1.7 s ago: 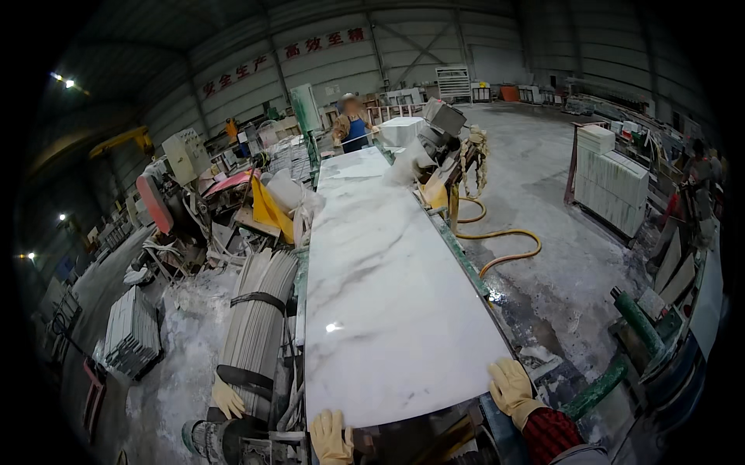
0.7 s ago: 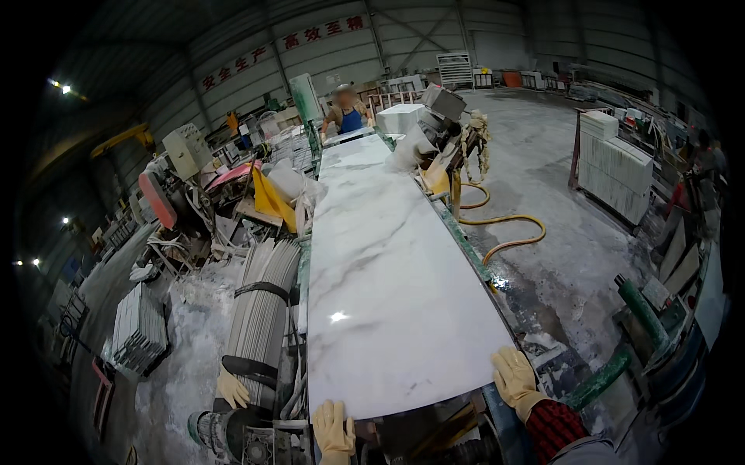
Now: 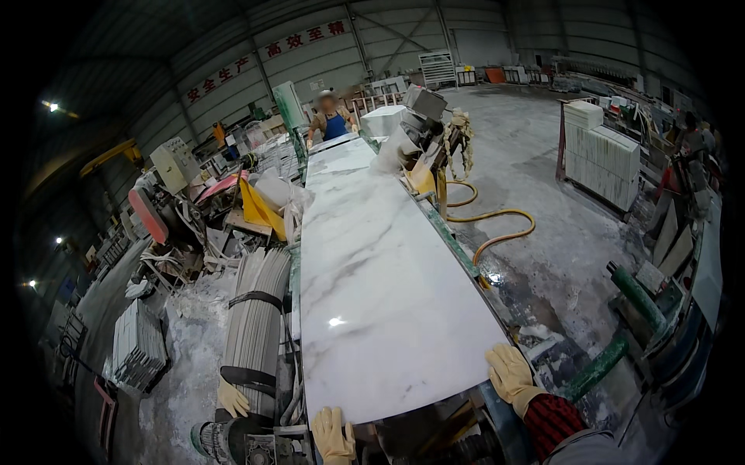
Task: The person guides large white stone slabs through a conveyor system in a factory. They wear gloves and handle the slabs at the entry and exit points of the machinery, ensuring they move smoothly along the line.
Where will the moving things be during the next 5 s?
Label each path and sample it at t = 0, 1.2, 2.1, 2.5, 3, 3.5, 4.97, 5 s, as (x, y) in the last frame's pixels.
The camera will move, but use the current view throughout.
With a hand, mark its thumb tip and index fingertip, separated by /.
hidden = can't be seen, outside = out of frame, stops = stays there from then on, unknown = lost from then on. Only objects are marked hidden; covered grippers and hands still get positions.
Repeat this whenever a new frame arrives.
left hand: (350, 426)/(337, 411) (349, 431)/(336, 415) (350, 433)/(336, 419) (349, 435)/(337, 420) (350, 436)/(337, 422) (351, 439)/(338, 423) (353, 444)/(339, 429) (353, 444)/(339, 429)
right hand: (493, 370)/(491, 357) (495, 374)/(493, 359) (498, 376)/(496, 364) (498, 379)/(495, 365) (498, 380)/(497, 367) (499, 382)/(497, 369) (503, 387)/(501, 374) (503, 387)/(500, 375)

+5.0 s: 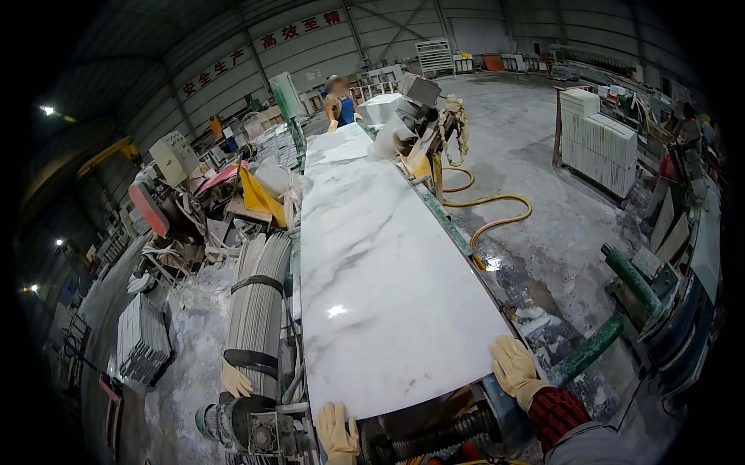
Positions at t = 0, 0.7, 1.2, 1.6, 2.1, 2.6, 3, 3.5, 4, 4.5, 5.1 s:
white marble slab: (400, 357) (400, 357) (400, 357) (400, 357) (400, 357) (400, 357) (398, 371) (426, 445) (439, 440) (466, 431) (651, 334)
left hand: (353, 422)/(340, 407) (354, 424)/(339, 409) (353, 425)/(340, 411) (354, 430)/(341, 416) (356, 431)/(342, 417) (350, 430)/(340, 416) (348, 429)/(337, 415) outside (353, 421)/(340, 401) (387, 442)/(367, 431) (575, 378)/(560, 381)
right hand: (497, 362)/(495, 350) (497, 365)/(496, 351) (499, 367)/(497, 352) (492, 360)/(490, 343) (477, 328)/(476, 310) (464, 420)/(462, 415) (446, 388)/(443, 383) (483, 462)/(476, 460) outside outside (661, 375)/(657, 367)

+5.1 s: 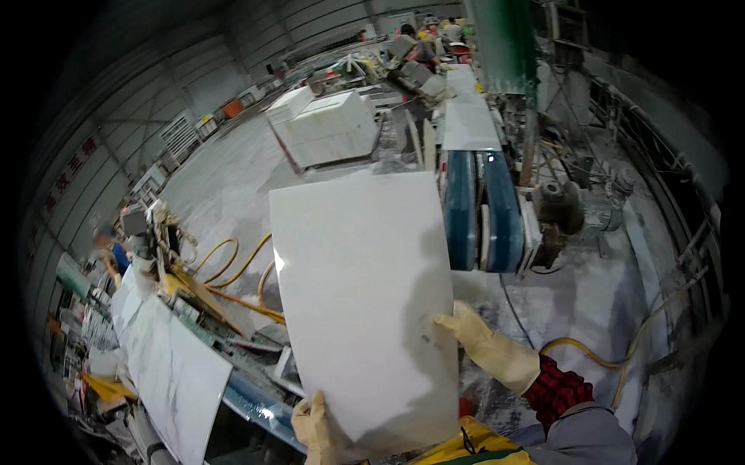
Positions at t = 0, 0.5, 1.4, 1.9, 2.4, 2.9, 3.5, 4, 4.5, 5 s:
white marble slab: (365, 305) (474, 285) (475, 200) (475, 185) (477, 196) (477, 188) (477, 181) stops
left hand: (320, 393)/(321, 397) (417, 321)/(415, 330) (432, 273)/(434, 289) (436, 255)/(439, 269) (443, 274)/(449, 286) (443, 262)/(451, 272) (448, 243)/(455, 261) (441, 259)/(446, 273) (384, 333)/(393, 334) (403, 415)/(412, 412)
right hand: (431, 318)/(425, 311) (508, 282)/(505, 282) (513, 281)/(510, 287) (516, 265)/(510, 273) (508, 282)/(497, 282) (506, 272)/(501, 275) (508, 258)/(500, 270) (495, 243)/(492, 253) (460, 226)/(452, 213) (499, 223)/(492, 214)

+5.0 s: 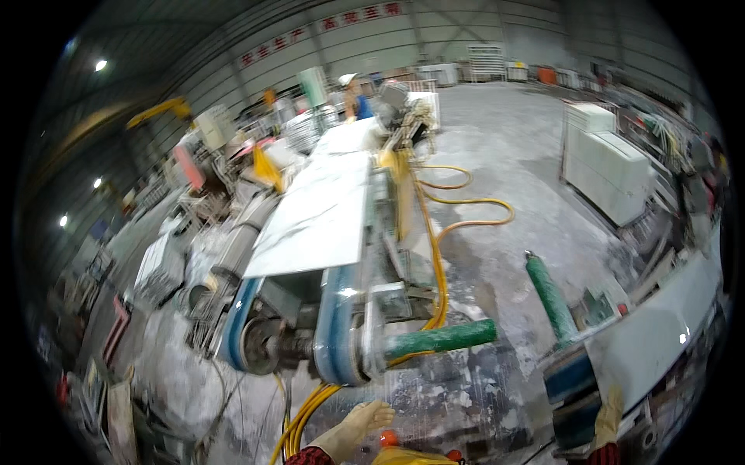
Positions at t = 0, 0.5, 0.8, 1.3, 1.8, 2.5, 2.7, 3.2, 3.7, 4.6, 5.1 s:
left hand: (380, 401)/(387, 408) (280, 405)/(290, 409) (256, 400)/(268, 401) (228, 383)/(238, 387) (234, 333)/(230, 327) (254, 318)/(250, 306) (253, 318)/(249, 307) (253, 317)/(249, 305) (251, 319)/(247, 307) stops
right hand: (606, 400)/(613, 388) (465, 394)/(473, 383) (361, 364)/(359, 353) (344, 294)/(344, 282) (344, 293)/(346, 282) (335, 295)/(337, 285) (337, 295)/(336, 285) (340, 297)/(342, 286) (334, 296)/(333, 286) (340, 302)/(340, 291) (335, 299)/(334, 290)

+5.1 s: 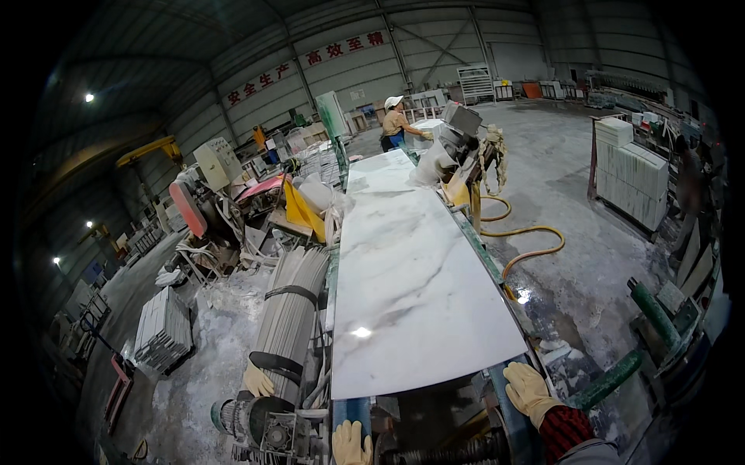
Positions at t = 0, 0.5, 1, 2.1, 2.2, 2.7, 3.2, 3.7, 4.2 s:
right hand: (511, 385)/(510, 375) (511, 387)/(510, 376) (512, 388)/(512, 378) (513, 393)/(512, 382) (514, 394)/(512, 382) (514, 395)/(513, 385) (515, 396)/(514, 385) stops

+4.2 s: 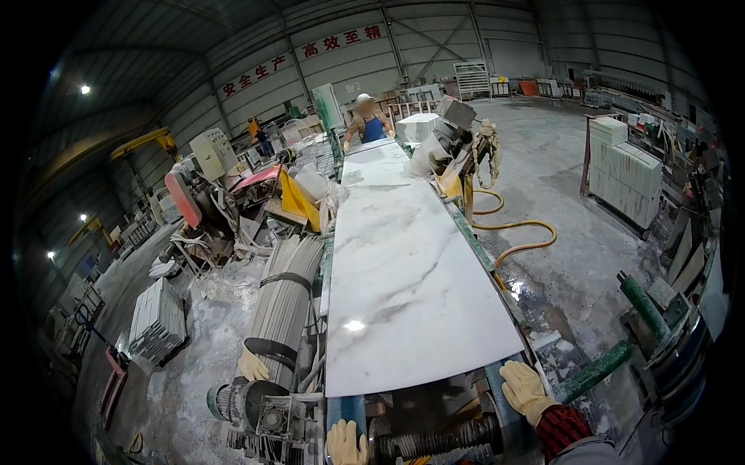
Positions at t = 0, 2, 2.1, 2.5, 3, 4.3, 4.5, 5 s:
left hand: (363, 437)/(351, 422) (357, 415)/(345, 398) (357, 415)/(345, 399) (358, 417)/(345, 401) (358, 418)/(346, 403) (358, 422)/(345, 407) stops
right hand: (507, 384)/(506, 373) (501, 374)/(504, 357) (501, 374)/(504, 357) (503, 374)/(506, 358) (504, 377)/(506, 360) (508, 379)/(508, 364) stops

